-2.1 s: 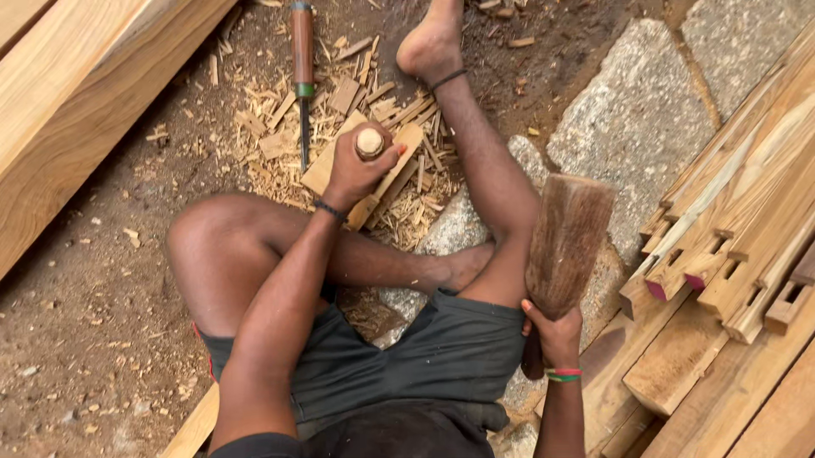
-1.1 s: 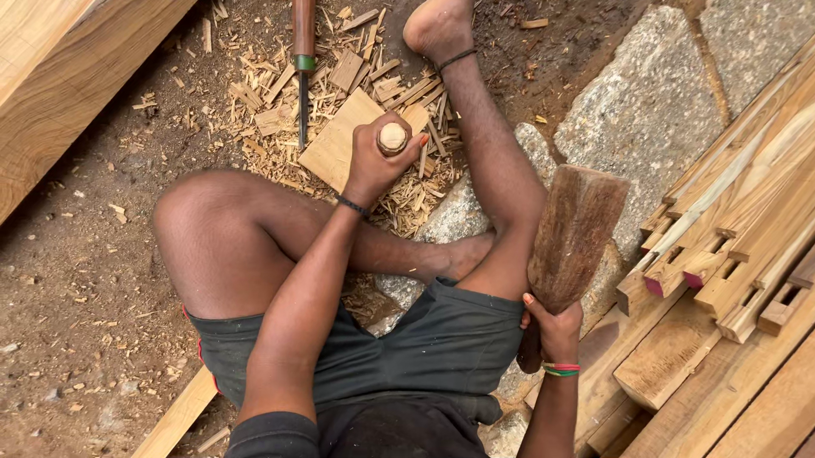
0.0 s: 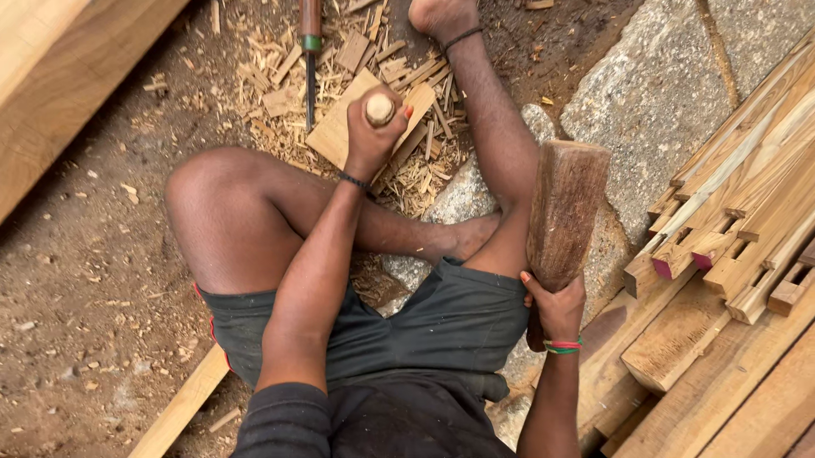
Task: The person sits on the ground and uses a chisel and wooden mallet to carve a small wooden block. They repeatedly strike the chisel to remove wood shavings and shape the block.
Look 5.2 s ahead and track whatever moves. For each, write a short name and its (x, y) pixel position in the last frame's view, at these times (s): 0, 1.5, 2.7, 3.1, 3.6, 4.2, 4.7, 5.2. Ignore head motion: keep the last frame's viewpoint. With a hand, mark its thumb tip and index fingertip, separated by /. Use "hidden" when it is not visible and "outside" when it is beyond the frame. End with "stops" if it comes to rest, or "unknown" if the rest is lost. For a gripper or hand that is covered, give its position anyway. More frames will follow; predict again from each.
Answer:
wide flat chisel with wooden handle: (378, 113) hidden (423, 127) (428, 128) (424, 121) (406, 121) (454, 158) (444, 148)
wooden mallet: (562, 229) (461, 110) (638, 92) (530, 85) (516, 114) (594, 250) hidden hidden
left hand: (408, 107)/(400, 112) (420, 124)/(410, 110) (450, 134)/(432, 130) (453, 138)/(444, 128) (444, 120)/(433, 118) (444, 110)/(423, 106) (509, 154)/(493, 158) (494, 130)/(480, 142)
right hand: (524, 275)/(546, 267) (506, 187)/(554, 115) (534, 173)/(634, 111) (546, 183)/(635, 121) (538, 206)/(597, 153) (568, 282)/(611, 271) (664, 188)/(685, 185) (604, 121)/(610, 118)

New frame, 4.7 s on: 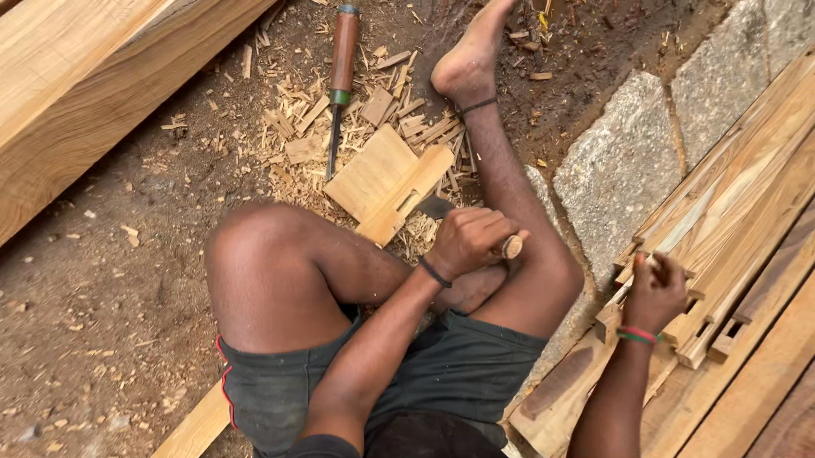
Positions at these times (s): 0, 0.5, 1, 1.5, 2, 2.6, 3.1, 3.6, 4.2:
wide flat chisel with wooden handle: (471, 226) (461, 214) (453, 207) (456, 207) (453, 212) (448, 215) (440, 220) (456, 221) (453, 210)
left hand: (526, 231)/(509, 232) (513, 206)/(497, 214) (508, 196)/(492, 201) (509, 200)/(492, 205) (502, 203)/(485, 206) (496, 202)/(484, 203) (490, 227)/(488, 224) (507, 234)/(501, 234) (501, 207)/(490, 199)
right hand: (634, 257)/(651, 256) (601, 203)/(604, 199) (632, 203)/(632, 201) (669, 184)/(677, 162) (523, 217)/(533, 184) (580, 186)/(555, 173) (461, 198)/(452, 206) (497, 210)/(483, 227) (486, 164)/(481, 173)

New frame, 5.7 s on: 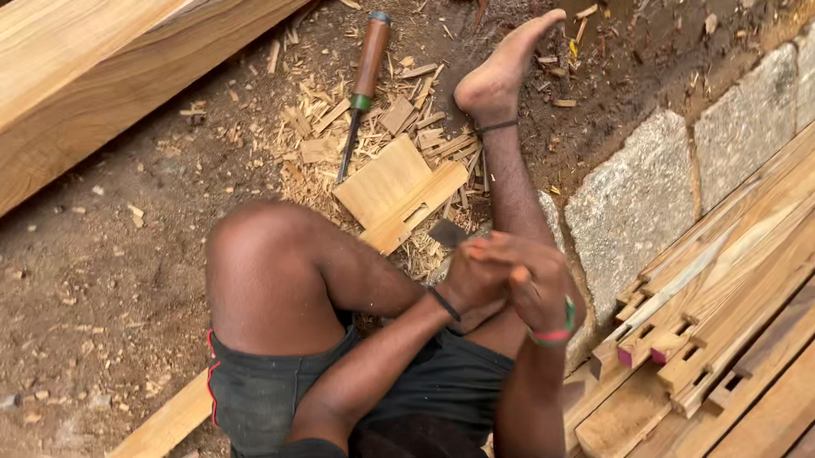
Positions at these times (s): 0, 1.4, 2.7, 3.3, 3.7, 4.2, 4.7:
wide flat chisel with wooden handle: (471, 248) (453, 235) (468, 227) (434, 253) (441, 219) (438, 221) (429, 197)
left hand: (515, 271)/(510, 273) (499, 229)/(485, 230) (506, 256)/(499, 253) (465, 262)/(456, 249) (473, 228)/(459, 219) (466, 241)/(455, 225) (466, 211)/(449, 208)
right hand: (516, 275)/(477, 253) (494, 211)/(488, 182) (515, 237)/(496, 218) (549, 309)/(541, 294) (531, 353)/(537, 341) (460, 345)/(461, 336) (452, 339)/(452, 332)

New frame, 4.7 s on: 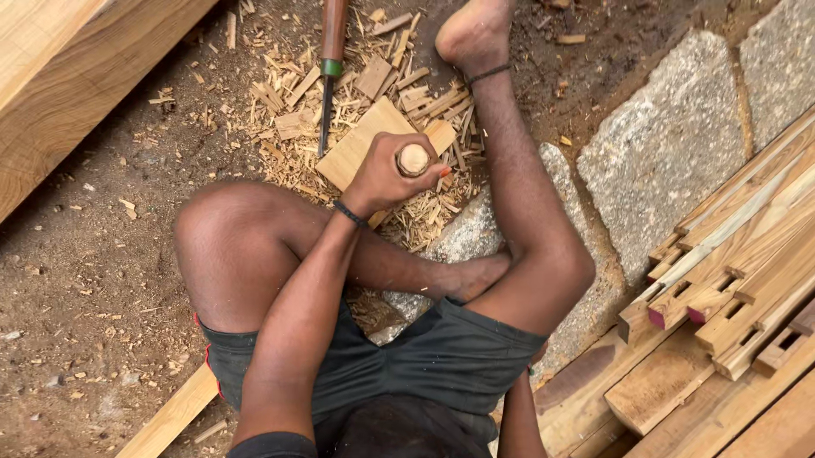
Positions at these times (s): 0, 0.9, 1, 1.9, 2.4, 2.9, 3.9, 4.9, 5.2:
wide flat chisel with wooden handle: (409, 163) (427, 154) (417, 150) (414, 165) (423, 167) hidden hidden (442, 192) (450, 205)
wooden mallet: hidden hidden hidden (595, 290) (785, 223) (487, 188) (491, 213) (654, 272) (494, 225)
left hand: (449, 172)/(433, 172) (458, 163)/(443, 162) (452, 159)/(434, 160) (451, 171)/(437, 171) (457, 176)/(443, 173) (454, 186)/(450, 164) (451, 194)/(450, 155) (465, 204)/(452, 195) (439, 185)/(439, 162)
right hand: (487, 315)/(487, 308) (485, 315)/(486, 311) (486, 313)/(486, 309) (563, 306)/(560, 305) (668, 275)/(783, 278) (537, 245)/(596, 186) (527, 273)/(582, 230) (550, 292)/(616, 296) (507, 297)/(561, 259)

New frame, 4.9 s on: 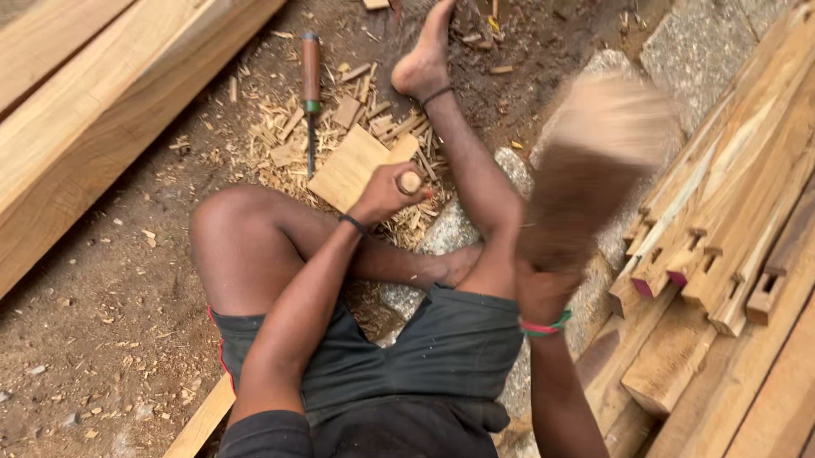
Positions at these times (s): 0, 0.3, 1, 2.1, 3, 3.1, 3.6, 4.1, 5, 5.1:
wide flat chisel with wooden handle: (406, 184) (413, 190) (435, 206) (410, 180) (399, 187) (393, 170) (383, 177) (415, 185) (401, 169) (382, 174)
wooden mallet: (579, 191) (452, 196) (546, 300) hidden hidden hidden hidden hidden hidden hidden
left hand: (427, 190)/(416, 186) (404, 181)/(401, 163) (487, 238)/(474, 199) (454, 167)/(441, 173) (448, 166)/(434, 158) (450, 169)/(440, 157) (436, 169)/(424, 164) (472, 197)/(460, 197) (437, 156)/(424, 153) (439, 165)/(422, 157)
right hand: (507, 236)/(554, 217) (480, 261)/(514, 213) (510, 321)/(542, 323) (520, 144)/(522, 143) (380, 165)/(398, 167) (382, 146)/(394, 151) (355, 151)/(385, 160) (420, 158)/(415, 175) (356, 104)/(376, 111) (351, 140)/(379, 146)

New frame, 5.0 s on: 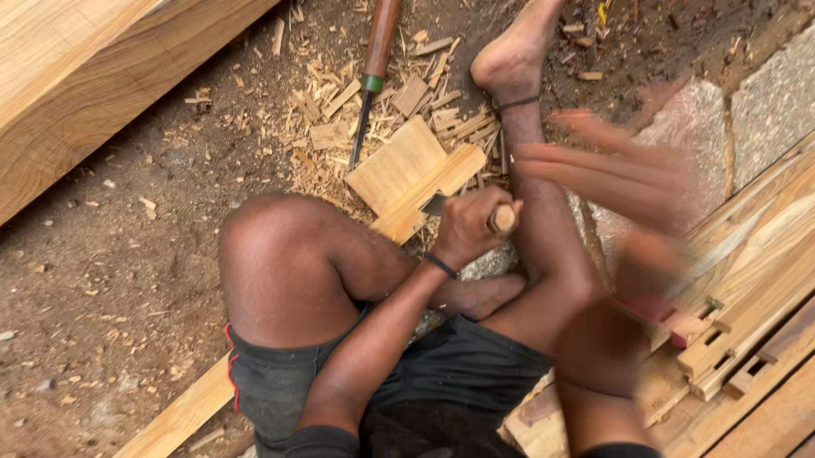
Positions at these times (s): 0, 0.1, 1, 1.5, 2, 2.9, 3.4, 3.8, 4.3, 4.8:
wide flat chisel with wooden handle: (467, 212) (448, 215) (476, 240) (485, 247) (471, 223) (446, 213) (405, 149) (430, 158) stops
left hand: (514, 217)/(501, 208) (507, 220)/(493, 205) (508, 265)/(500, 260) (523, 273)/(511, 274) (513, 240)/(502, 239) (493, 222)/(483, 202) (445, 148)/(429, 140) (444, 119)/(435, 77) (400, 219)/(406, 201) (406, 217)/(406, 185)
right hand: (493, 195)/(493, 181) (441, 189)/(461, 192) (490, 250)/(489, 237) (516, 265)/(501, 251) (496, 221)/(484, 210) (482, 220)/(473, 195) (536, 320)/(521, 290) (513, 287)/(511, 266) (486, 279)/(491, 265) (481, 277)/(488, 262)

